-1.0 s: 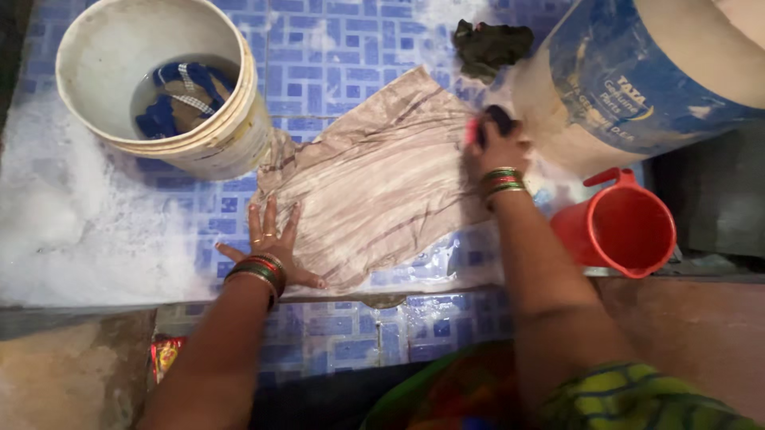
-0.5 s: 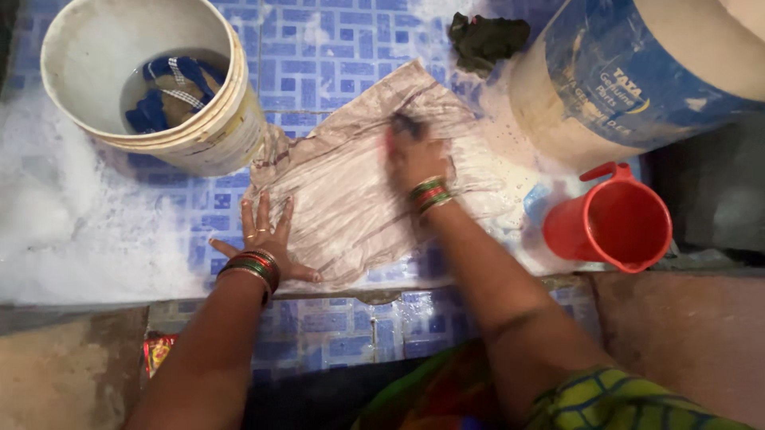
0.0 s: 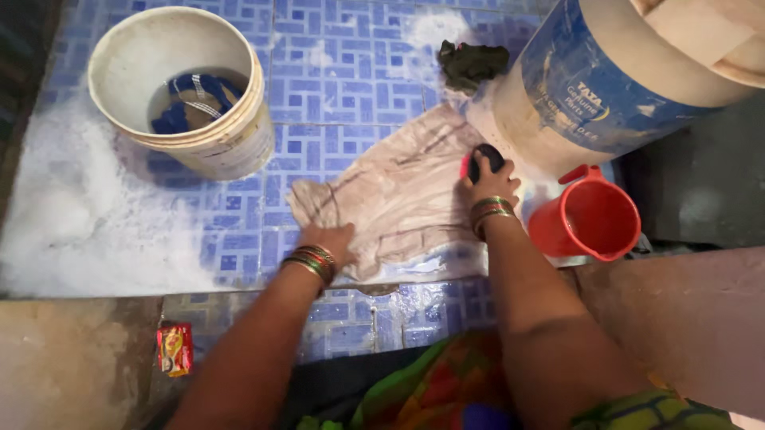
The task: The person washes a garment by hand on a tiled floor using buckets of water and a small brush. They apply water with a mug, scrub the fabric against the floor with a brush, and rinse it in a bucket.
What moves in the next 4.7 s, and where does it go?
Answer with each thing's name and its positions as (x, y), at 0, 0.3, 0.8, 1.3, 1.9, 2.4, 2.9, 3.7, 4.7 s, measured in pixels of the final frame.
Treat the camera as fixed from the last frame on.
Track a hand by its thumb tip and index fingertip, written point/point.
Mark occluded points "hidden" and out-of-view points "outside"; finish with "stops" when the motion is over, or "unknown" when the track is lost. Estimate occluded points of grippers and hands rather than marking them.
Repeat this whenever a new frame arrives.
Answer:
pale pink garment: (400, 193) (408, 203) (411, 195) (406, 193) (401, 189) (400, 188) (382, 212) (385, 196) (390, 202)
black and pink scrub brush: (482, 162) (489, 170) (323, 194) (311, 201) (331, 174) (323, 182) (357, 149) (386, 131) (475, 131)
left hand: (357, 257)/(346, 237) (362, 246)/(341, 194) (332, 268)/(295, 208) (329, 267)/(301, 201) (326, 268)/(297, 204) (325, 270)/(297, 201) (327, 272)/(299, 200) (328, 268)/(294, 193) (311, 227)/(306, 164)
right hand: (463, 179)/(478, 153) (469, 185)/(486, 159) (326, 207)/(312, 190) (321, 225)/(306, 198) (348, 183)/(344, 163) (330, 207)/(315, 181) (356, 174)/(350, 149) (382, 158)/(396, 127) (460, 150)/(473, 120)

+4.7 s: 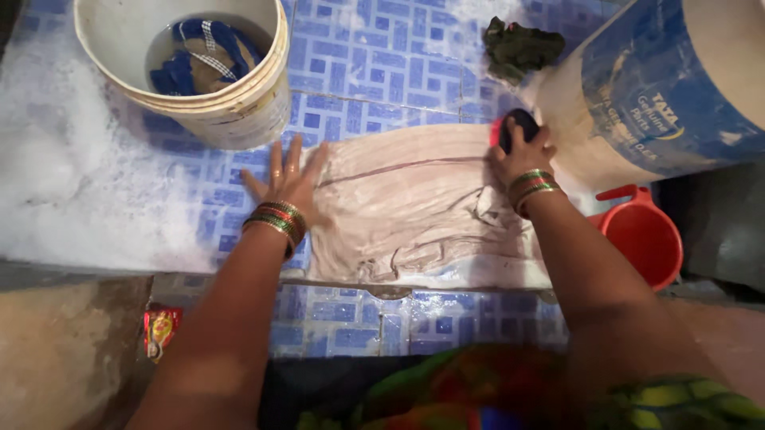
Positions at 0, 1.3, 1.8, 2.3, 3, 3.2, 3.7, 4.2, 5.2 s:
pale pink garment: (412, 201) (418, 179) (382, 172) (367, 186) (379, 178) (372, 180) stops
black and pink scrub brush: (513, 130) (467, 218) (379, 198) (387, 161) (493, 97) (402, 177) (399, 177) (401, 163) (441, 120)
left hand: (324, 218)/(325, 149) (382, 208)/(426, 173) (359, 263)/(355, 203) (354, 271)/(359, 197) (359, 274)/(360, 191) stops
right hand: (493, 150)/(512, 118) (462, 248)/(455, 204) (380, 225)/(370, 188) (393, 179)/(379, 147) (467, 115)/(481, 84) (400, 219)/(385, 183) (397, 215)/(388, 180) (401, 193)/(395, 163) (433, 163)/(446, 125)

